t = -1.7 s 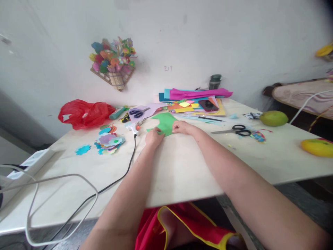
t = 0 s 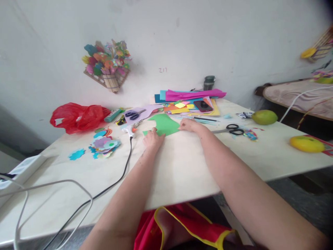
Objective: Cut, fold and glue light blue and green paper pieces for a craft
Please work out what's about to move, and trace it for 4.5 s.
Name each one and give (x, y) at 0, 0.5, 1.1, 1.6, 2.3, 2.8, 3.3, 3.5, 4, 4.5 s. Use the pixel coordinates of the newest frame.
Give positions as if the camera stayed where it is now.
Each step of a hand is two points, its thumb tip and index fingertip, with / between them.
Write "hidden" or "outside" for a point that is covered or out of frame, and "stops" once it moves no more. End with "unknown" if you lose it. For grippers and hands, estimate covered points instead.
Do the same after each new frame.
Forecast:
left hand: (164, 134)/(156, 130) (164, 134)/(157, 130) (164, 134)/(159, 129) (164, 136)/(168, 130) (173, 140)/(169, 133) (173, 139)/(169, 132) (173, 140)/(170, 133) (173, 139)/(170, 133) (170, 138)/(164, 138) (171, 140)/(166, 136)
right hand: (178, 129)/(182, 130) (179, 129)/(184, 130) (180, 129)/(183, 125) (179, 128)/(182, 118) (183, 124)/(179, 122) (172, 140)/(171, 133) (172, 140)/(172, 131) (172, 140)/(171, 132) (170, 140)/(172, 131) (171, 141)/(169, 133)

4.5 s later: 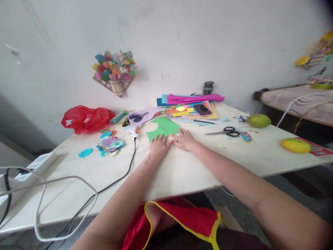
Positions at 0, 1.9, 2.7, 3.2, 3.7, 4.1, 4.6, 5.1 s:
green paper sheet: (166, 127) (164, 128) (162, 121) (163, 120) (164, 129) (167, 135) stops
left hand: (172, 141)/(167, 137) (166, 143)/(153, 136) (165, 129)/(168, 135) (158, 126)/(159, 127) (155, 128)/(155, 130) (157, 130)/(154, 131) (146, 126)/(142, 126) (139, 132)/(133, 133)
right hand: (171, 141)/(170, 134) (172, 123)/(174, 125) (173, 126)/(175, 127) (180, 116)/(173, 121) (173, 125)/(169, 133) (162, 127)/(162, 132) (160, 136)/(159, 133) (160, 133)/(161, 131)

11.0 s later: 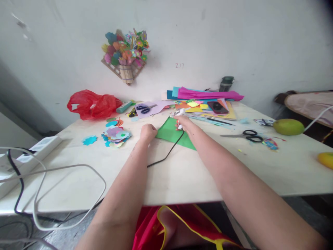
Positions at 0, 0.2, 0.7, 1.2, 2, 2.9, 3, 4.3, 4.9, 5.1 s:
white hot glue gun: (179, 114) (179, 114) (178, 116) (177, 117) (177, 117) (177, 116) (176, 116) (174, 118) stops
right hand: (173, 117)/(175, 118) (173, 118)/(175, 119) (173, 120)/(175, 120) (171, 122)/(173, 122) (172, 122)/(175, 123) (172, 119)/(174, 120) (171, 120)/(174, 121) (168, 124)/(172, 125) stops

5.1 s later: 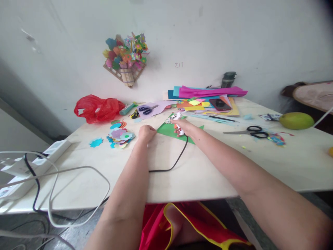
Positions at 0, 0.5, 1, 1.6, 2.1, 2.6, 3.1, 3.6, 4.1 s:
right hand: (170, 121)/(173, 124) (168, 122)/(172, 125) (167, 124)/(171, 126) (166, 125)/(171, 127) (165, 127)/(170, 129) (165, 127)/(171, 130) (165, 127)/(171, 130) (165, 127)/(171, 131) (167, 124)/(172, 129)

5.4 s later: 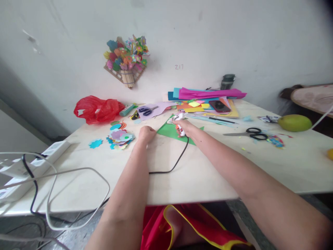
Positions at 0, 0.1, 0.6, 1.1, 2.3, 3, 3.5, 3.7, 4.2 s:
green paper sheet: (173, 132) (173, 132) (173, 132) (173, 132) (182, 130) (178, 127) (178, 128) (178, 128) (182, 131)
white hot glue gun: (177, 118) (177, 118) (175, 120) (175, 119) (156, 108) (146, 124) (143, 126) stops
left hand: (155, 133)/(155, 133) (155, 133)/(155, 133) (155, 133)/(155, 133) (155, 133)/(155, 133) (160, 124)/(159, 123) (144, 134)/(142, 133) unknown
right hand: (172, 122)/(175, 125) (172, 122)/(175, 125) (170, 123)/(173, 126) (170, 123)/(173, 125) (154, 117)/(151, 114) (169, 132)/(173, 125) (169, 132)/(173, 125) (170, 132)/(174, 126) (174, 137)/(175, 128)

